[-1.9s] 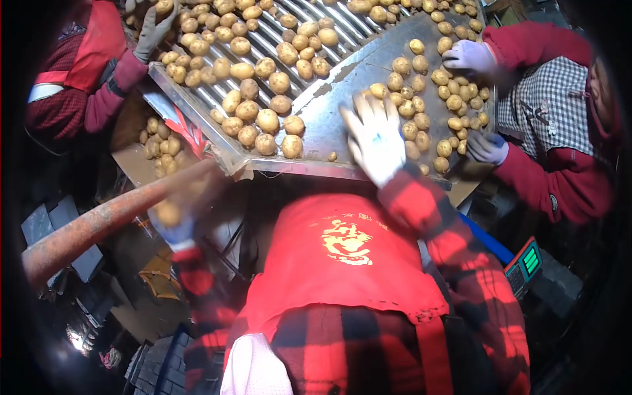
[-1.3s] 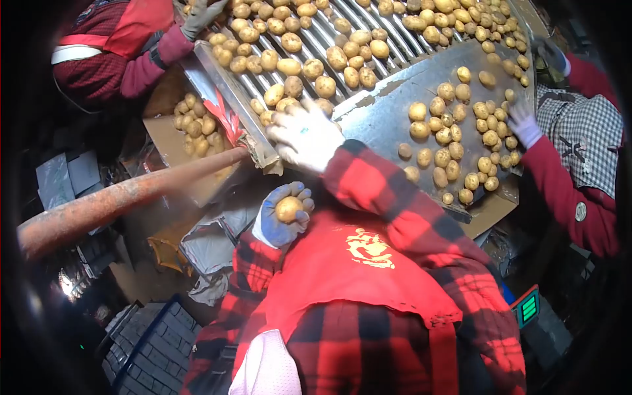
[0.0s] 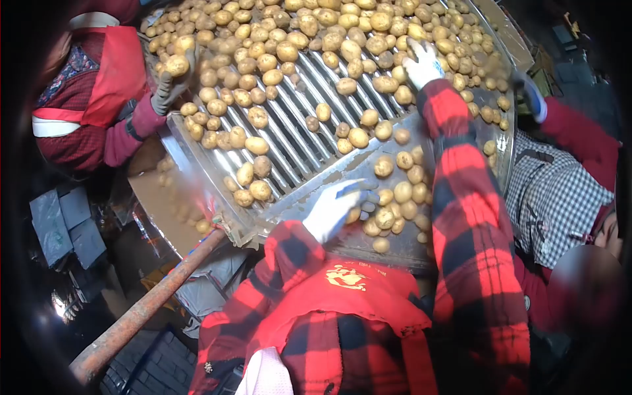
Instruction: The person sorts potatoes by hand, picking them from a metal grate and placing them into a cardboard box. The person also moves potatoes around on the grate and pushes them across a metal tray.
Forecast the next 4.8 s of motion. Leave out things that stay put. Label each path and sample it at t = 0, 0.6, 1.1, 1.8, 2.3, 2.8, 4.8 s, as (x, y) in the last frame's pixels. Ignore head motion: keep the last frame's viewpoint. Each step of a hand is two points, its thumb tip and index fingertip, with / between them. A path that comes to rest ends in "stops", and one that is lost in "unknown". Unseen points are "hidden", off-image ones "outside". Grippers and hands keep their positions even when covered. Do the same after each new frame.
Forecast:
handful of large potatoes: hidden (319, 161) (296, 136) (324, 169) (279, 272) hidden hidden
left hand: (362, 198)/(370, 181) (314, 144)/(331, 128) (267, 124)/(297, 107) (308, 157)/(335, 151) (268, 277)/(280, 262) (160, 251)/(169, 239) (342, 197)/(355, 187)
right hand: (409, 53)/(410, 36) (285, 55)/(268, 47) (356, 30)/(357, 4) (377, 48)/(373, 37) (355, 257)/(339, 243) (214, 279)/(212, 263) (335, 87)/(322, 76)

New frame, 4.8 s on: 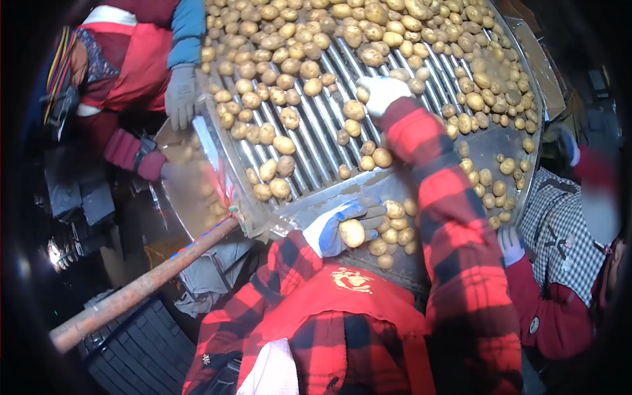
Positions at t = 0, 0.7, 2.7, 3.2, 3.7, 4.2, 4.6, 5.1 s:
pale round potato: (351, 233) (220, 274) (170, 276) hidden hidden hidden hidden hidden
pair of round potatoes: (365, 94) (310, 269) hidden hidden hidden hidden hidden hidden
handful of small potatoes: hidden hidden hidden hidden hidden hidden (314, 228) (299, 205)
left hand: (360, 208)/(374, 200) (223, 260)/(229, 243) (172, 269)/(171, 267) (189, 250)/(199, 238) (310, 250)/(322, 241) (313, 218)/(325, 214) (320, 215)/(328, 200) (294, 187)/(306, 174)
right hand: (369, 100)/(359, 87) (305, 283)/(293, 223) (255, 277)/(254, 263) (261, 253)/(258, 237) (337, 244)/(336, 228) (336, 172)/(330, 165) (361, 145)/(364, 135) (326, 146)/(321, 141)

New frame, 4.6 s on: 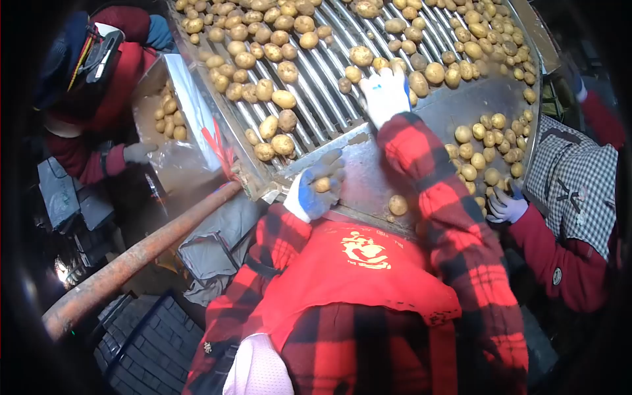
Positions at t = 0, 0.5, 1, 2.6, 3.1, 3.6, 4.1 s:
handful of small potatoes: (322, 184) (306, 157) (319, 162) (327, 138) (331, 168) (304, 211) hidden
pair of yellow potatoes: hidden hidden hidden (427, 42) (431, 82) (432, 134) (289, 285)
left hand: (328, 168)/(335, 153) (298, 137)/(310, 124) (315, 140)/(335, 124) (311, 120)/(333, 115) (318, 149)/(342, 150) (302, 201)/(318, 189) (205, 242)/(200, 233)
right hand: (364, 94)/(367, 84) (329, 94)/(323, 89) (350, 129)/(340, 116) (429, 30)/(420, 26) outside (427, 114)/(405, 103) (296, 287)/(279, 262)

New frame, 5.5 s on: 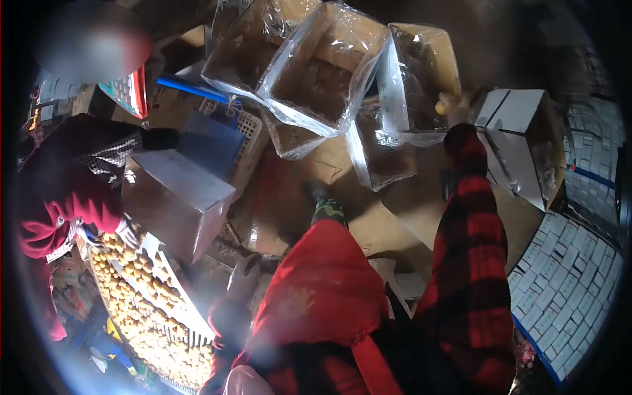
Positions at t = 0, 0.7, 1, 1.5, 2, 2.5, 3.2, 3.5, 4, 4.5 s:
plastic-lined cardboard box: (420, 81) (414, 106) (397, 195) (267, 312) (267, 346) (273, 381) (265, 359) (264, 364) (264, 361) (267, 367)
pair of yellow potatoes: (445, 104) (374, 184) (323, 236) (256, 299) (249, 331) (254, 335) (258, 340) (258, 340) (258, 340) hidden
left hand: (257, 266)/(257, 257) (270, 274)/(270, 266) (295, 283)/(303, 263) (300, 322)/(310, 316) (304, 340)/(307, 336) (295, 387)/(293, 384) (286, 364)/(293, 360) (291, 364)/(297, 365) (289, 364)/(295, 366) (254, 330)/(255, 328)
right hand: (440, 92)/(448, 90) (439, 133)/(439, 129) (426, 260)/(431, 251) (329, 354)/(316, 351) (223, 320)/(220, 313) (245, 366)/(242, 364) (254, 350)/(249, 343) (240, 350)/(234, 349) (237, 348)/(231, 348) (241, 344)/(236, 342)

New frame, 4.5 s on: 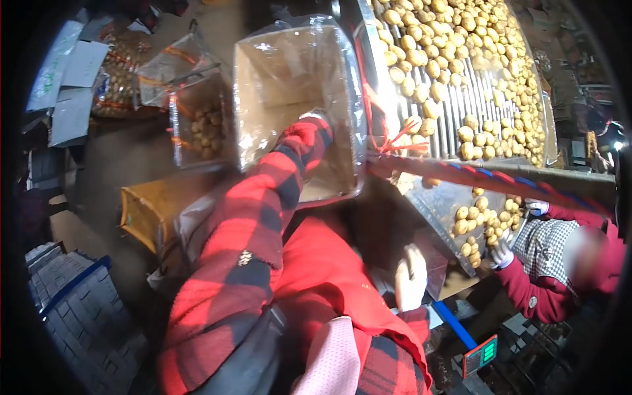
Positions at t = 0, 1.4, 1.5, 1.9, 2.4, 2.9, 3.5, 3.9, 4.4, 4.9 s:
round brown potato: (431, 180) (454, 193) (474, 201) (492, 176) hidden hidden hidden hidden hidden hidden
heap of potatoes: hidden hidden hidden (505, 62) (505, 62) (494, 48) (499, 95) (489, 118) (474, 134) (451, 180)
left hand: (331, 125)/(326, 119) (405, 219)/(411, 205) (423, 219)/(430, 208) (428, 196)/(428, 186) (506, 118)/(504, 105) (509, 27)/(509, 16) (522, 79)/(511, 75) (504, 101)/(500, 89) (478, 123)/(480, 108) (439, 184)/(450, 163)
right hand: (404, 264)/(407, 250) (421, 204)/(426, 192) (440, 216)/(448, 202) (481, 198)/(484, 186) (513, 123)/(516, 110) (511, 51)/(514, 48) (510, 83)/(512, 83) (503, 112)/(515, 107) (493, 124)/(505, 119) (464, 201)/(473, 179)

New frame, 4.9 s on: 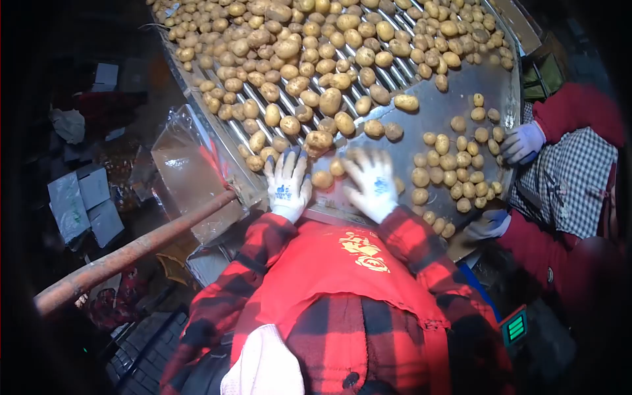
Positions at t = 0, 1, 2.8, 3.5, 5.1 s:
handful of yellow potatoes: hidden (303, 188) (191, 214) (167, 258) hidden
handful of brown potatoes: hidden hidden (343, 192) (213, 264) hidden
left hand: (307, 179)/(306, 154) (293, 169)/(311, 161) (187, 214)/(203, 206) (156, 258)/(163, 245) (229, 229)/(246, 225)
right hand: (351, 182)/(349, 152) (306, 114)/(315, 92) (333, 190)/(339, 182) (203, 263)/(209, 251) (287, 190)/(279, 176)

